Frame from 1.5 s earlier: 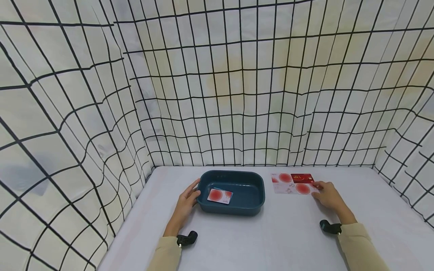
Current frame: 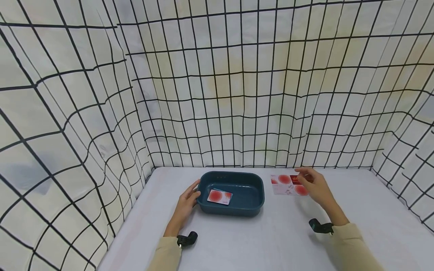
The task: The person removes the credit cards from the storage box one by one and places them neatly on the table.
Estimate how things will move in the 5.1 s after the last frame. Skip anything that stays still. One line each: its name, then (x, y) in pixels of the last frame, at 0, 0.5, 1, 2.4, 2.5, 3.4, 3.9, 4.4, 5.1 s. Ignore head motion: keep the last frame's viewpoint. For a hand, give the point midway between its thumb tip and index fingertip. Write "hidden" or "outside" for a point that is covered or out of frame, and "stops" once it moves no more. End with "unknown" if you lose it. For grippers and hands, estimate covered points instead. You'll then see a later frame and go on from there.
right hand: (287, 172) (273, 178) (257, 185) (214, 193) (214, 194) (217, 197) (216, 196) (217, 195) (215, 191)

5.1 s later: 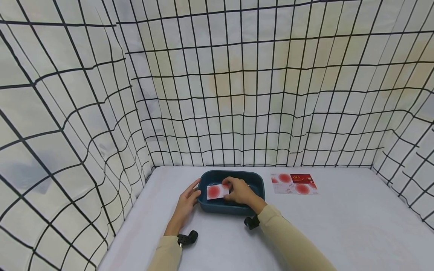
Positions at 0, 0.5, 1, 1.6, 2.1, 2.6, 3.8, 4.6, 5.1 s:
white card with red circles: (218, 191) (217, 190) (217, 188) (220, 186) (231, 187) (239, 189) (260, 194) (273, 194) (279, 192)
right hand: (215, 190) (214, 186) (213, 185) (217, 183) (228, 184) (237, 186) (257, 191) (270, 191) (277, 191)

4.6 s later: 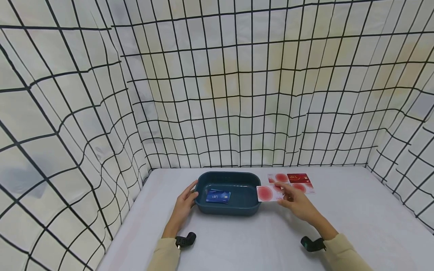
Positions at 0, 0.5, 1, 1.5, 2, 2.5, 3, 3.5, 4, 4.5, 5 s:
white card with red circles: (270, 193) (276, 192) (281, 195) (284, 198) stops
right hand: (267, 191) (274, 191) (277, 193) (280, 197) (282, 199) stops

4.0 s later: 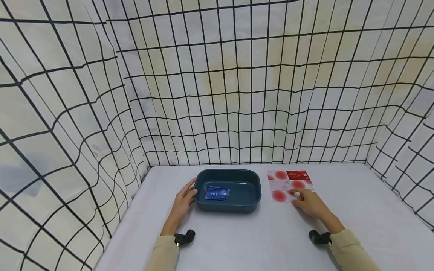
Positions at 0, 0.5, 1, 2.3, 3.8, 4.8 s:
right hand: (281, 197) (282, 197) (282, 196) (282, 193) (211, 187) (211, 191)

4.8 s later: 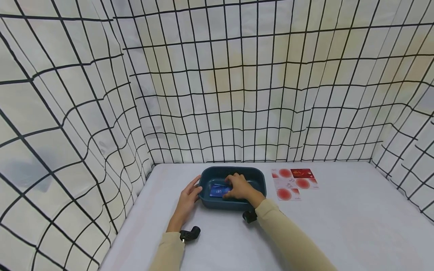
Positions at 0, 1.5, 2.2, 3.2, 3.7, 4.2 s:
blue VIP card: (220, 192) (220, 190) (220, 188) (219, 183) (226, 180) (237, 186)
right hand: (216, 189) (216, 190) (215, 185) (214, 180) (222, 177) (233, 183)

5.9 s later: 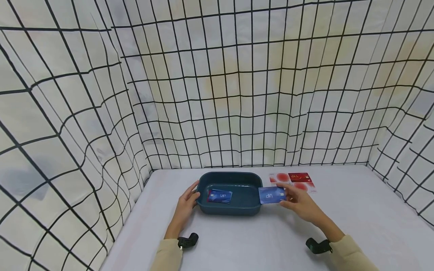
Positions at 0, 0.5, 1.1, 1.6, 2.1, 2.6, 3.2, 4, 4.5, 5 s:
blue VIP card: (272, 195) (287, 194) (297, 196) (304, 197) (308, 199) stops
right hand: (269, 192) (283, 192) (292, 194) (299, 195) (304, 195) (307, 196) stops

